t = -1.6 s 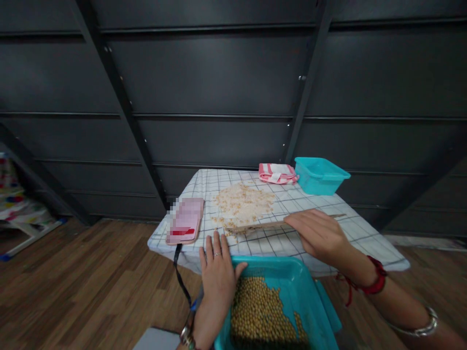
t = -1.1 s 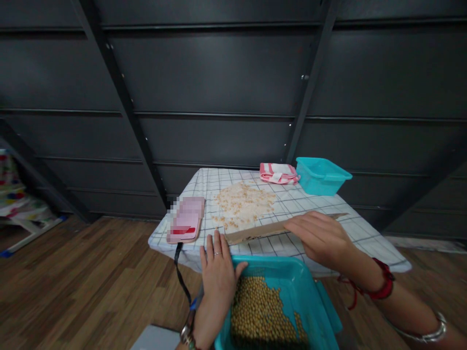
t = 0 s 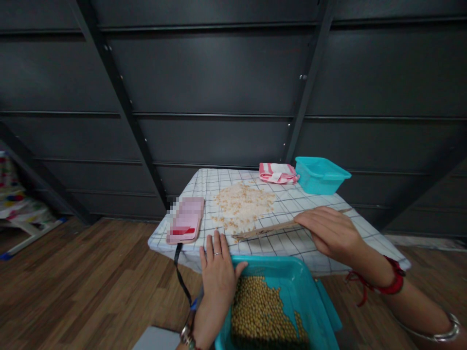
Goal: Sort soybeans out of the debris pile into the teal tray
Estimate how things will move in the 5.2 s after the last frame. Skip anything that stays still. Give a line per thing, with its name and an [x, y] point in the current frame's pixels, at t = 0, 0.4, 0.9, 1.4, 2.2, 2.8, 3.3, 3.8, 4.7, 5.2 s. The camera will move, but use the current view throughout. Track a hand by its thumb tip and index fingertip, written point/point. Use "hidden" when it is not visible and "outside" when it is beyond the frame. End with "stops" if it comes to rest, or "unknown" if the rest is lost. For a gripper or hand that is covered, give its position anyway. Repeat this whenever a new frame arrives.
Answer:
brown cardboard strip: [287, 226] [286, 225] [286, 225] [288, 226] [286, 230] [296, 241] [300, 234] [312, 243] [285, 229] [296, 234]
right hand: [315, 224]/[292, 223] [315, 225]/[292, 223] [315, 225]/[293, 224] [316, 226]/[293, 226] [316, 227]/[296, 230] [331, 242]/[311, 244] [333, 234]/[310, 234] [350, 241]/[329, 242] [312, 228]/[290, 230] [330, 228]/[308, 230]

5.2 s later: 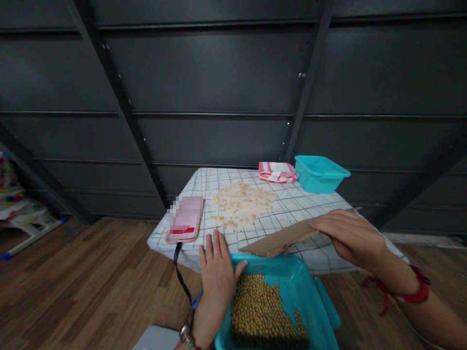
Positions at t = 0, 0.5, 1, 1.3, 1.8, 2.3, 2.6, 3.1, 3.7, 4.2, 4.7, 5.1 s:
brown cardboard strip: [298, 233] [313, 217] [296, 206] [282, 182] [271, 189] [277, 191] [281, 196] [289, 203] [291, 208] [299, 207] [301, 210] [302, 211]
right hand: [333, 228]/[310, 230] [339, 218]/[318, 215] [318, 207]/[297, 203] [297, 185]/[282, 179] [285, 189]/[269, 185] [292, 190]/[276, 187] [299, 196]/[280, 192] [311, 203]/[290, 198] [316, 206]/[297, 203] [322, 205]/[305, 203] [326, 207]/[309, 206] [327, 208]/[310, 207]

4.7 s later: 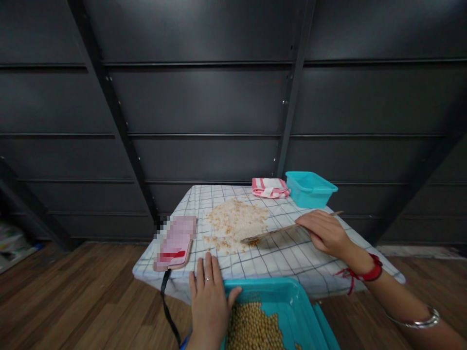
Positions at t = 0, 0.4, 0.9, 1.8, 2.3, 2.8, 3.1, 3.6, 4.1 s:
brown cardboard strip: [288, 228] [289, 230] [291, 229] [292, 234] [292, 238] [294, 240] [296, 243] [298, 249] [300, 257]
right hand: [311, 225]/[294, 225] [312, 227]/[296, 226] [313, 226]/[297, 225] [317, 231]/[299, 230] [316, 233]/[300, 233] [321, 236]/[301, 236] [320, 240]/[300, 240] [323, 246]/[301, 248] [325, 257]/[303, 257]

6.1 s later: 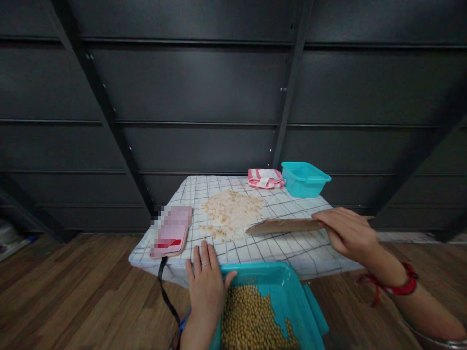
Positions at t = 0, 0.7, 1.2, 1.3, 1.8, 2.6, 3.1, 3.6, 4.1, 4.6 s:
brown cardboard strip: [305, 226] [294, 230] [287, 219] [289, 217] [256, 208] [251, 213] [257, 216] [264, 226] [271, 230] [261, 232]
right hand: [329, 223]/[311, 220] [321, 231]/[298, 230] [305, 222]/[285, 219] [307, 218]/[286, 213] [269, 205]/[253, 204] [262, 213]/[248, 213] [269, 216]/[254, 215] [284, 227]/[265, 227] [293, 228]/[274, 229] [275, 234]/[260, 235]

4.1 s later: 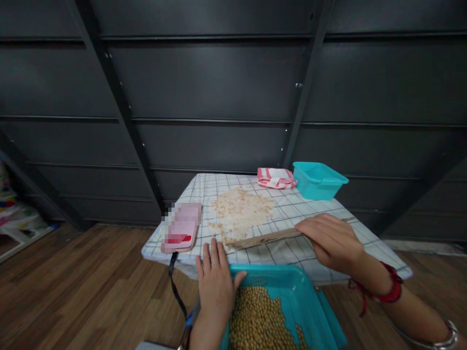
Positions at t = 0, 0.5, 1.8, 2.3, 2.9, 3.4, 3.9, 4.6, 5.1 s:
brown cardboard strip: [289, 233] [277, 234] [279, 209] [280, 213] [285, 221] [287, 227] [289, 233] [294, 241] [304, 258]
right hand: [314, 232]/[294, 233] [294, 238]/[276, 237] [293, 209]/[276, 207] [296, 213]/[278, 211] [301, 222]/[284, 220] [304, 229]/[287, 227] [307, 234]/[289, 233] [316, 242]/[296, 244] [332, 266]/[311, 264]

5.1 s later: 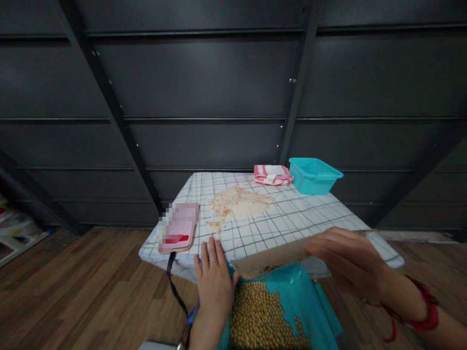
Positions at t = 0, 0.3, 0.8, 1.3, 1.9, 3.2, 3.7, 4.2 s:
brown cardboard strip: [298, 252] [313, 267] [319, 203] [271, 208] [249, 215] [243, 258] [238, 268] [247, 240]
left hand: [232, 263]/[218, 241] [230, 263]/[218, 242] [240, 264]/[218, 241] [240, 263]/[216, 241] [239, 264]/[216, 242] [230, 266]/[221, 250] unknown
right hand: [325, 258]/[305, 258] [359, 283]/[329, 278] [334, 201]/[316, 196] [286, 204]/[269, 198] [258, 216]/[247, 215] [249, 288]/[229, 264] [217, 303]/[208, 281] [229, 254]/[221, 237]

